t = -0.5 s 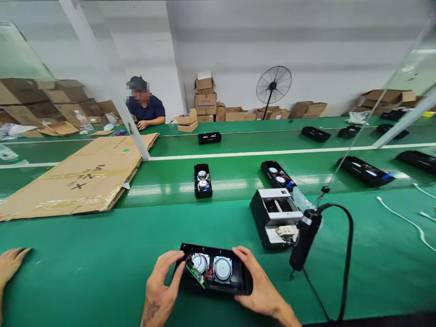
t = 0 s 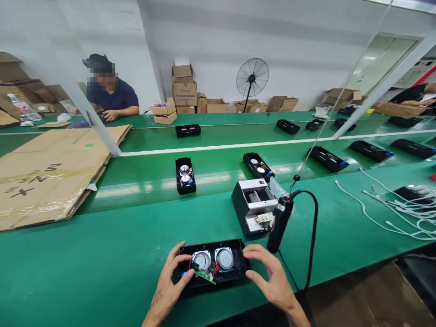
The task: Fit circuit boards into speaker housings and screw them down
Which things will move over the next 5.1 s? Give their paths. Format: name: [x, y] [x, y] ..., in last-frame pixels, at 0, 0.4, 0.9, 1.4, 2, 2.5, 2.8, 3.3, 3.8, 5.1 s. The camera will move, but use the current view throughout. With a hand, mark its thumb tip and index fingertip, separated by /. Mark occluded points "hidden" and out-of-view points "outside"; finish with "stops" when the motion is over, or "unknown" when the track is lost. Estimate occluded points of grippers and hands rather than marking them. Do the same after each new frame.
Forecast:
black speaker housing: [211, 264] [212, 266] [211, 269] [212, 270] [213, 266] [214, 266] [214, 267] [216, 266] [210, 253] [214, 267]
small green circuit board: [204, 274] [197, 273] [223, 264] [204, 300] hidden hidden hidden hidden hidden [215, 280]
left hand: [190, 268]/[190, 260] [188, 275]/[186, 268] [188, 273]/[184, 267] [196, 304]/[193, 278] [190, 289]/[196, 277] [191, 287]/[199, 281] [190, 289]/[200, 281] [195, 288]/[208, 276] [202, 268]/[190, 258] [208, 295]/[200, 291]
right hand: [244, 272]/[241, 259] [203, 287]/[200, 285] [227, 260]/[221, 263] [215, 302]/[202, 304] [218, 284]/[206, 287] [214, 284]/[207, 290] [215, 286]/[208, 291] [214, 290]/[204, 287] [205, 266]/[202, 254] [278, 221]/[284, 215]

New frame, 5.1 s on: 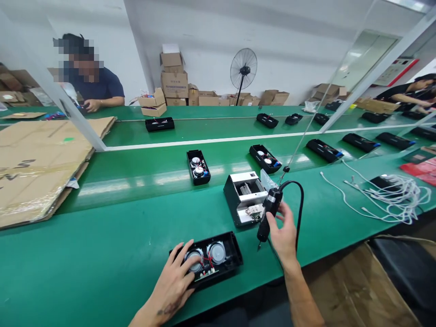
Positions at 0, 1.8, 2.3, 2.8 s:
black speaker housing: [207, 259] [205, 240] [209, 242] [203, 247]
black electric screwdriver: [268, 215] [220, 246] hidden hidden
left hand: [201, 286]/[193, 283] [204, 261]/[209, 245] [203, 261]/[209, 247] [197, 265]/[196, 263]
right hand: [268, 212]/[274, 206] [194, 258]/[199, 244] unknown

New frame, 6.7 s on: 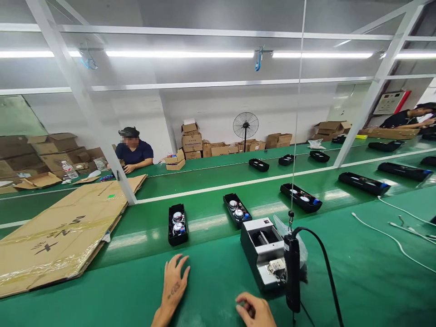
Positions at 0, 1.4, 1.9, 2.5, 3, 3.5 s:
left hand: [183, 263]/[188, 256] [187, 273]/[191, 260] [194, 276]/[196, 261] [200, 283]/[207, 265] [200, 282]/[206, 266] [198, 279]/[205, 266]
right hand: [233, 304]/[230, 302] [205, 283]/[203, 283] [204, 286]/[198, 278] [195, 297]/[201, 290] [202, 289]/[201, 288] [199, 292]/[200, 288]

